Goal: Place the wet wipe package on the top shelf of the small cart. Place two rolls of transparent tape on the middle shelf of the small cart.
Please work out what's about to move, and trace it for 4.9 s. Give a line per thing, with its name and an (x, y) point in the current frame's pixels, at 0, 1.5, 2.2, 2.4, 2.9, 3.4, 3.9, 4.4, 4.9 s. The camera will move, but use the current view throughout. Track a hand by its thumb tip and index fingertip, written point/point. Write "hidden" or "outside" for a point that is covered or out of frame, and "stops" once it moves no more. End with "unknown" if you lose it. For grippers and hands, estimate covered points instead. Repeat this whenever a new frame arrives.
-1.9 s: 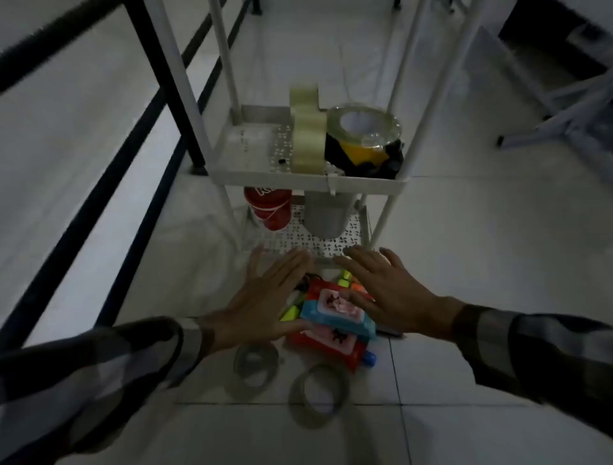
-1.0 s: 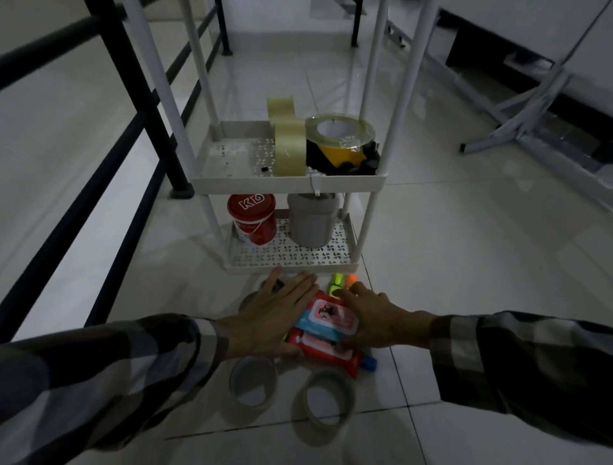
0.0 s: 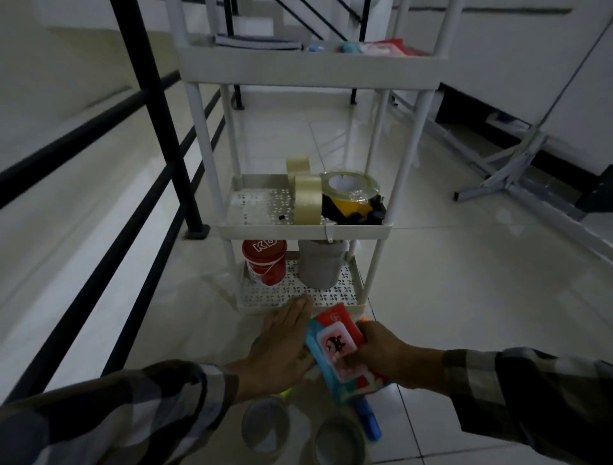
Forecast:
red and blue wet wipe packs: (342, 352) outside (398, 29) (401, 14) (399, 23) (394, 26) (388, 32) stops
left hand: (325, 349)/(310, 295) outside (404, 29)/(349, 33) (412, 38)/(372, 31) (400, 27)/(371, 10) (400, 31)/outside (338, 275)/(330, 216) (303, 360)/(305, 334) (264, 383)/(261, 366)
right hand: (335, 357)/(338, 339) (454, 131)/(452, 118) (487, 27)/(455, 29) outside/(421, 7) outside/(429, 23) outside/(444, 20) (382, 295)/(382, 274) (364, 405)/(342, 379) (340, 431)/(317, 408)

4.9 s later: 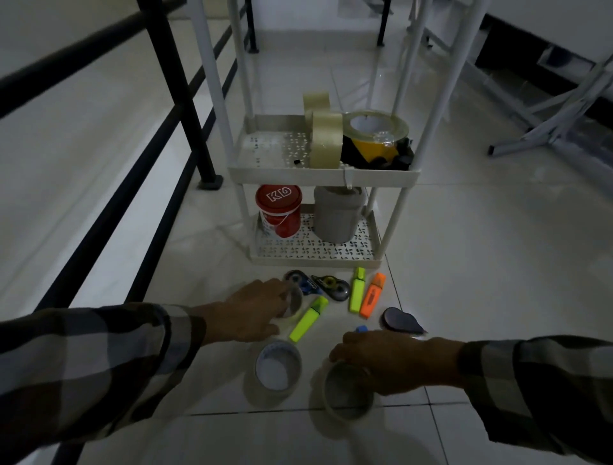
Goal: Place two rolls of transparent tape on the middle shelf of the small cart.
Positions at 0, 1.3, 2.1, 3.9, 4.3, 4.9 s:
whitish clear tape roll: (286, 299) (357, 204) (254, 66) hidden hidden hidden
yellowish clear tape roll: (348, 389) (392, 211) (286, 87) (273, 150) stops
whitish clear tape roll: (278, 366) (278, 366) (278, 366) hidden hidden (284, 71)
left hand: (276, 329)/(274, 313) (383, 234)/(367, 196) (282, 122)/(273, 70) unknown
right hand: (350, 376)/(329, 355) (385, 205)/(390, 190) (382, 167)/(382, 147) unknown

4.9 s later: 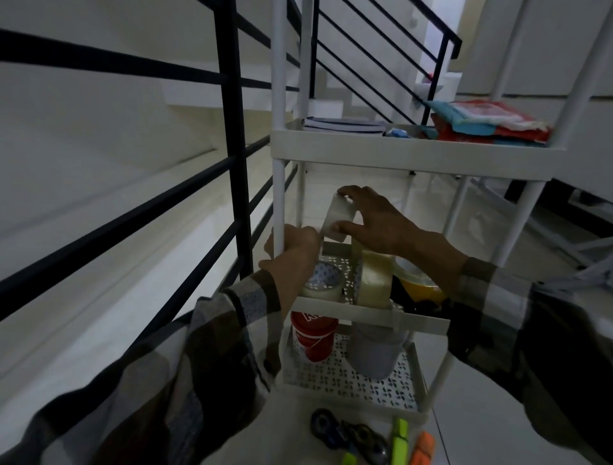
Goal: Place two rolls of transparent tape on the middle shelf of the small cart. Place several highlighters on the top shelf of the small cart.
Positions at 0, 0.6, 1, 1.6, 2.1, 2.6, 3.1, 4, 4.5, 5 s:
whitish clear tape roll: (339, 218) (343, 241) (336, 248) stops
yellow highlighter: (350, 459) (350, 459) (350, 459) (350, 459) outside outside outside outside (399, 309) hidden
yellow highlighter: (399, 443) (399, 443) (399, 443) (399, 443) (399, 443) (399, 443) (399, 443) (407, 450) (460, 303) hidden
orange highlighter: (422, 450) (422, 450) (422, 450) (422, 450) (422, 450) (422, 450) (422, 450) outside (546, 314) hidden
blue highlighter: outside outside outside outside outside outside outside outside (467, 174) hidden
left hand: (304, 225)/(303, 226) (342, 245)/(328, 219) (364, 358)/(361, 299) outside/(375, 442) outside outside/(382, 460) (380, 464)/outside (349, 444)/(335, 437) (433, 242)/(420, 235) unknown
right hand: (334, 226)/(340, 193) (347, 235)/(342, 225) (388, 345)/(370, 306) outside outside outside outside (399, 433)/(407, 459) (428, 276)/(413, 259) unknown

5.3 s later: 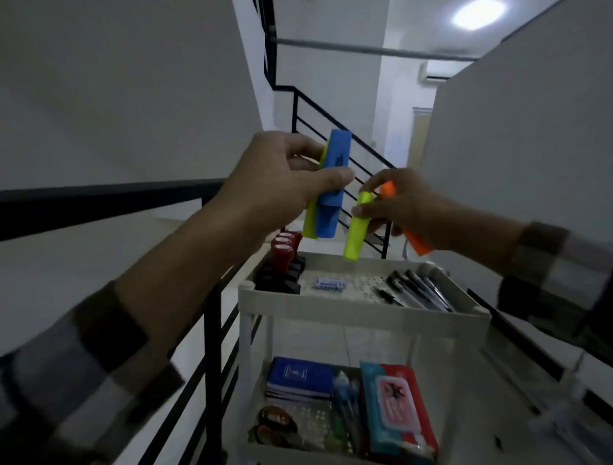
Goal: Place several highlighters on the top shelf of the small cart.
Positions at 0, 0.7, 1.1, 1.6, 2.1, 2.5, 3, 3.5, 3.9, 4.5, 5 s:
yellow highlighter: (312, 206) (319, 220) (309, 228) (311, 229) (334, 247) (342, 267) (340, 261) (338, 271) (340, 282) stops
yellow highlighter: (358, 225) (308, 281) stops
orange highlighter: (405, 221) (363, 261) (347, 272) (334, 273) (321, 282) stops
blue highlighter: (333, 183) (334, 209) (322, 213) (323, 218) (345, 241) (358, 279) (364, 293) (374, 235) (356, 280) (353, 284) (352, 285)
left hand: (347, 173)/(332, 159) (348, 201)/(334, 195) (338, 207)/(323, 201) (338, 213)/(323, 204) (355, 235)/(349, 212) (346, 261)/(351, 235) (338, 250)/(351, 227) (342, 263)/(346, 237) (342, 273)/(344, 261) (334, 272)/(332, 263) (332, 279)/(338, 266)
right hand: (354, 212)/(362, 195) (333, 237)/(327, 239) (345, 263)/(348, 251) (332, 261)/(344, 257) (354, 215)/(346, 206) (356, 258)/(357, 254) (341, 283)/(341, 273) (370, 229)/(370, 232) (354, 257)/(364, 266) (356, 288)/(351, 271) (356, 288)/(352, 276)

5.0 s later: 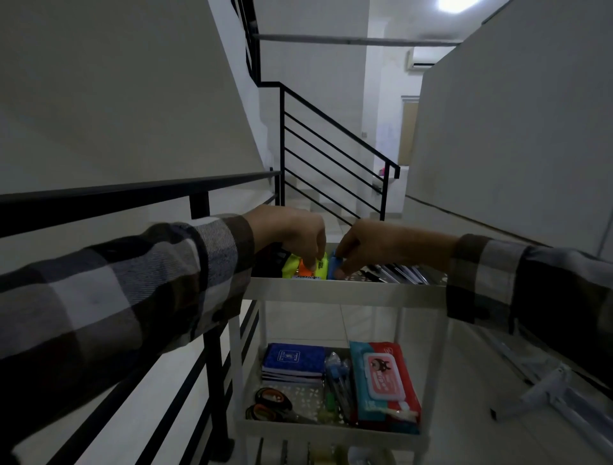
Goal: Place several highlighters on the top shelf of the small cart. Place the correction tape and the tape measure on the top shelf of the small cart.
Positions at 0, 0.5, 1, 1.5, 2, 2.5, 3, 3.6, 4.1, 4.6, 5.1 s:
left hand: (315, 263)/(322, 251) (312, 260)/(322, 244) (335, 245)/(338, 212) (366, 326)/(363, 286) outside outside outside outside outside outside outside
right hand: (338, 270)/(335, 260) (341, 271)/(333, 257) (347, 250)/(350, 239) (382, 302)/(375, 286) outside outside outside outside outside outside outside

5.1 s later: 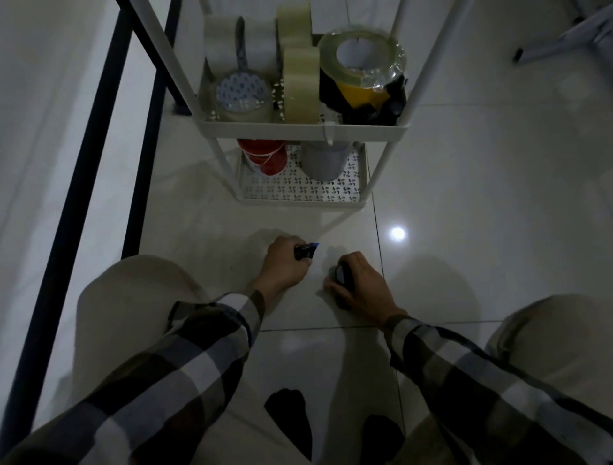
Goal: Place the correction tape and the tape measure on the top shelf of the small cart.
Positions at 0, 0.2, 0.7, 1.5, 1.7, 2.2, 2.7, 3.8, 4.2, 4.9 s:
blue and black correction tape: (305, 251) (307, 248) (320, 247) hidden hidden hidden hidden hidden hidden hidden
yellow and black correction tape: (340, 292) (348, 286) (351, 248) hidden hidden hidden hidden hidden hidden hidden
dark teardrop-shaped correction tape: (344, 275) (353, 283) (369, 250) hidden hidden hidden hidden hidden hidden hidden
left hand: (307, 260)/(304, 259) (310, 257)/(307, 255) (319, 242)/(322, 240) unknown
right hand: (326, 283)/(340, 269) (328, 291)/(354, 279) (337, 255)/(361, 246) unknown

